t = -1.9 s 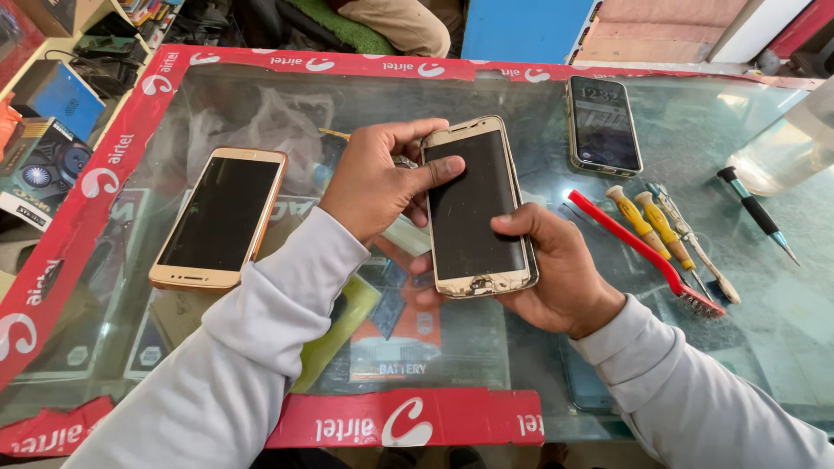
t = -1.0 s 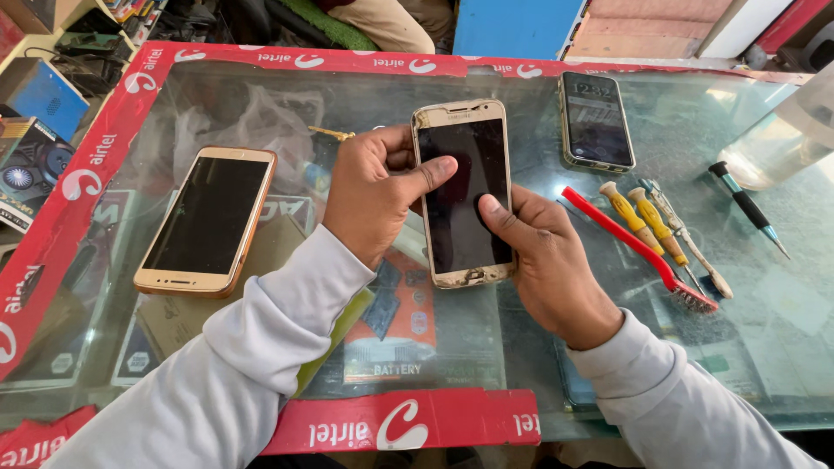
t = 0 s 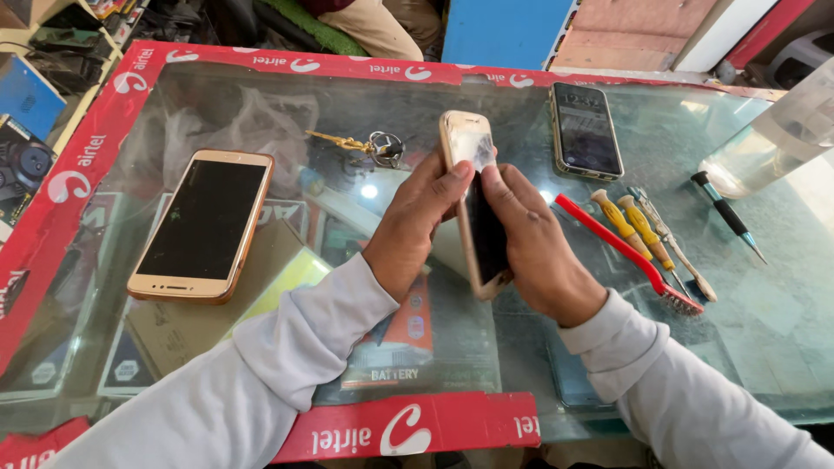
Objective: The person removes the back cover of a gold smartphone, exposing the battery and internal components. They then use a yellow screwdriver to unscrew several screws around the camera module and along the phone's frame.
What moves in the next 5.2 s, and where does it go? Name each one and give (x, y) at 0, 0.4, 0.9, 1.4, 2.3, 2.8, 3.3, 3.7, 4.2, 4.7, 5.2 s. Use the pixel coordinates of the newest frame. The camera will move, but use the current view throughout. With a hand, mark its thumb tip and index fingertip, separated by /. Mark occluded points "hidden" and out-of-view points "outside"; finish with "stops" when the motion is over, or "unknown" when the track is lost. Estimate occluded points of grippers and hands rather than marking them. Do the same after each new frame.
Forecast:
gold Samsung smartphone: (477, 205) (487, 196) (480, 200) (449, 192) (456, 246) (456, 256) (456, 262) (456, 269) (455, 245) (493, 213) (541, 154)
gold phone back cover: hidden (487, 196) (482, 200) (449, 192) hidden hidden hidden hidden hidden hidden hidden
left hand: (461, 172)/(477, 135) (471, 170)/(454, 114) (459, 171)/(455, 106) (429, 144)/(460, 88) (503, 209)/(499, 137) (503, 216)/(503, 158) (503, 217)/(504, 182) (503, 225)/(496, 187) (479, 195)/(476, 153) (481, 198)/(471, 167) (485, 221)/(499, 171)
right hand: (495, 173)/(464, 193) (549, 136)/(447, 159) (499, 164)/(452, 151) (471, 189)/(487, 150) (493, 215)/(506, 180) (502, 218)/(513, 182) (493, 223)/(508, 188) (499, 229)/(510, 196) (484, 218)/(514, 131) (510, 249)/(481, 205) (541, 153)/(524, 138)

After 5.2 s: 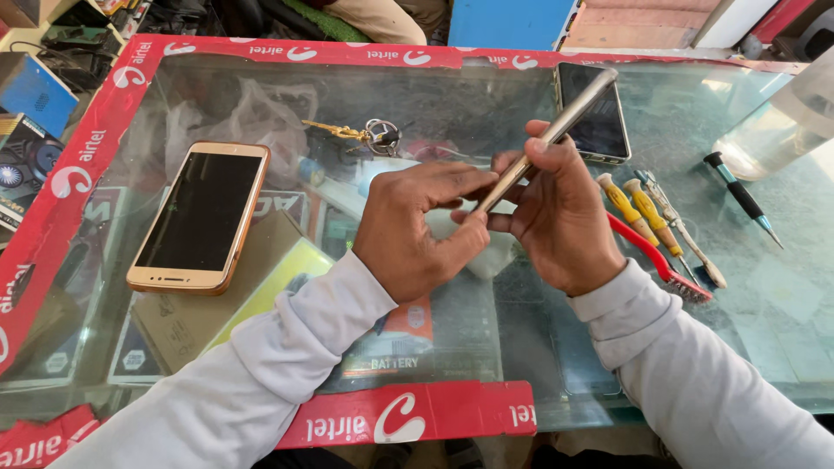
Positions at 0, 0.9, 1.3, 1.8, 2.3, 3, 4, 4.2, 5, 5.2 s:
gold Samsung smartphone: (541, 146) (504, 162) (520, 147) (498, 163) (498, 163) (503, 155) (507, 152) (521, 161) (525, 199) (523, 201)
gold phone back cover: hidden hidden hidden hidden hidden hidden (503, 148) (513, 152) (515, 190) (517, 185)
left hand: (484, 216)/(497, 164) (484, 233)/(492, 210) (485, 237)/(498, 203) (469, 249)/(470, 234) (473, 252)/(465, 240) (467, 236)/(478, 223) (495, 229)/(489, 200) (502, 236)/(504, 175) (460, 259)/(499, 190) (460, 251)/(496, 188)
right hand: (542, 144)/(525, 130) (502, 166)/(497, 147) (522, 151)/(510, 144) (471, 182)/(500, 141) (461, 189)/(487, 152) (465, 230)/(487, 155) (494, 218)/(474, 160) (522, 198)/(467, 157) (522, 228)/(469, 188) (520, 226)/(468, 184)

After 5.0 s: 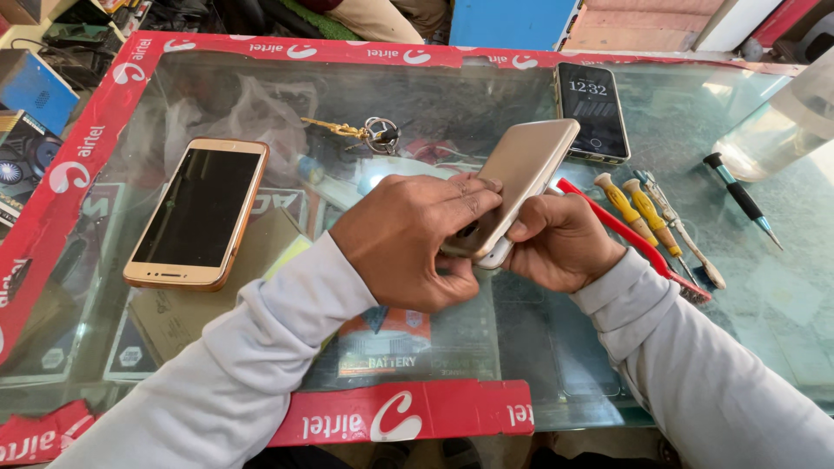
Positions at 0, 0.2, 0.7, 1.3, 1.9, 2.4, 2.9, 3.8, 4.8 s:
gold Samsung smartphone: (524, 198) (522, 200) (507, 176) (491, 232) (483, 197) (478, 209) (484, 207) (479, 197) (482, 177)
gold phone back cover: (513, 189) (516, 184) (500, 168) (491, 232) (483, 197) (478, 209) (484, 215) (477, 193) (479, 176)
left hand: (458, 258)/(497, 189) (458, 251)/(495, 187) (476, 262)/(489, 134) (460, 271)/(490, 173) (465, 244)/(461, 151) (464, 258)/(444, 167) (452, 272)/(450, 180) (499, 243)/(470, 148) (437, 220)/(432, 123)
right hand: (521, 227)/(468, 188) (519, 226)/(467, 184) (531, 189)/(463, 167) (523, 176)/(487, 193) (550, 129)/(489, 139) (532, 142)/(484, 162) (520, 186)/(484, 163) (524, 158)/(489, 162) (538, 150)/(496, 118)

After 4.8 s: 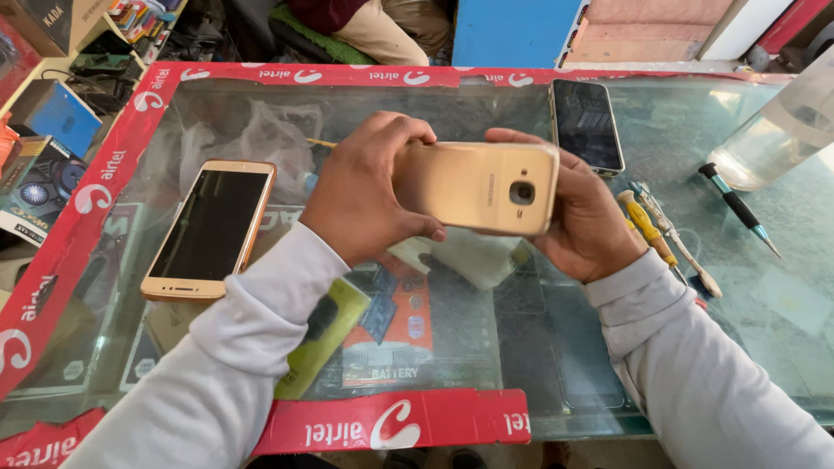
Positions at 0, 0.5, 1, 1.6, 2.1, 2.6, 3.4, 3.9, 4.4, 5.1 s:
gold Samsung smartphone: (477, 190) (446, 192) (467, 228) (461, 232) (484, 204) (520, 178) (512, 183) (488, 225) (480, 177) (462, 190)
gold phone back cover: (474, 189) (428, 197) (443, 226) (401, 244) (404, 226) (400, 199) (402, 173) (361, 202) stops
left hand: (434, 233)/(427, 140) (425, 152)/(411, 96) (472, 202)/(468, 115) (388, 161)/(402, 132) (394, 156)/(404, 139) (367, 145)/(348, 130) (359, 177)/(366, 147) (436, 172)/(427, 125) (446, 214)/(436, 168) (458, 212)/(461, 189)
right hand: (530, 164)/(490, 133) (466, 242)/(457, 186) (467, 273)/(459, 152) (479, 284)/(472, 193) (492, 194)/(473, 163) (534, 159)/(517, 135) (527, 170)/(508, 136) (497, 210)/(470, 181) (535, 161)/(551, 119) (476, 222)/(465, 178)

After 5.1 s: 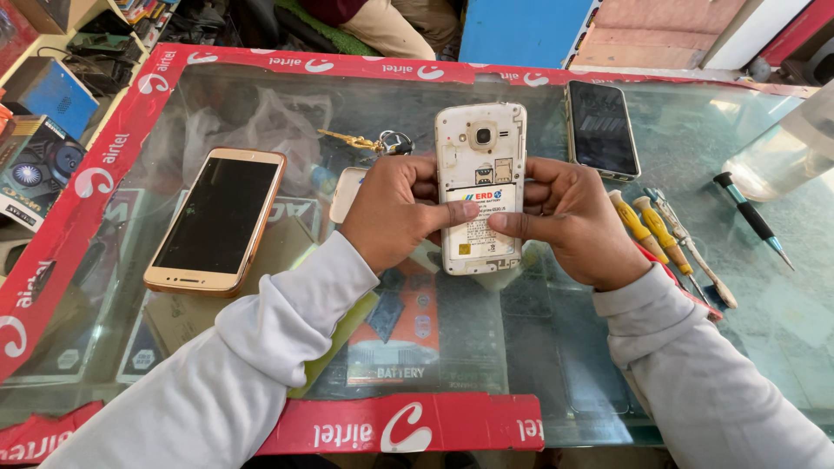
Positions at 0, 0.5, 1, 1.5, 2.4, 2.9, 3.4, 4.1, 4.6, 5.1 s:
gold Samsung smartphone: (481, 189) (487, 199) (484, 272) (489, 303) (485, 303) (485, 293) (470, 283) (474, 296) stops
gold phone back cover: (384, 199) (384, 199) (384, 199) (384, 199) (344, 202) (335, 198) (335, 182) stops
left hand: (474, 211)/(477, 188) (480, 222)/(477, 202) (475, 233)/(484, 188) (473, 252)/(461, 219) (409, 193)/(403, 191) (425, 208)/(426, 195) (439, 220)/(462, 195) (424, 206)/(463, 198) (436, 204)/(462, 196) (437, 204)/(463, 198)
right hand: (493, 223)/(482, 177) (501, 214)/(487, 182) (517, 218)/(495, 189) (505, 239)/(493, 221) (523, 374)/(484, 208) (506, 384)/(493, 224) (491, 367)/(513, 266) (527, 363)/(544, 301) (719, 236)/(732, 217) (733, 210)/(734, 205)

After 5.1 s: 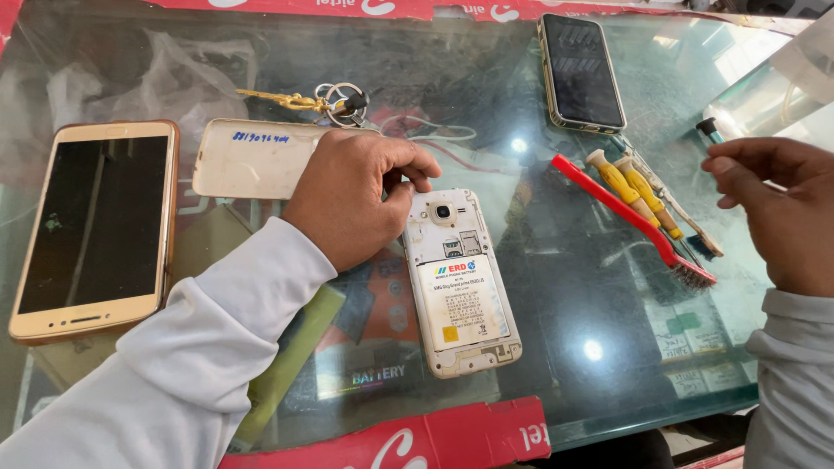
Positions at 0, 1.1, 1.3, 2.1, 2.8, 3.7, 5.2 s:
yellow screwdriver: (622, 188) (669, 42) (542, 69) (524, 99) (509, 114) (514, 114) (583, 181)
left hand: (402, 179)/(432, 171) (398, 184)/(426, 171) (396, 189)/(424, 172) (418, 222)/(426, 200) (417, 221)/(428, 197) (414, 221)/(444, 204) (410, 223)/(435, 204)
right hand: (709, 164)/(708, 158) outside/(639, 26) (577, 7)/outside (498, 107)/(555, 26) (461, 140)/(526, 44) (500, 143)/(509, 52) (633, 185)/(651, 142)

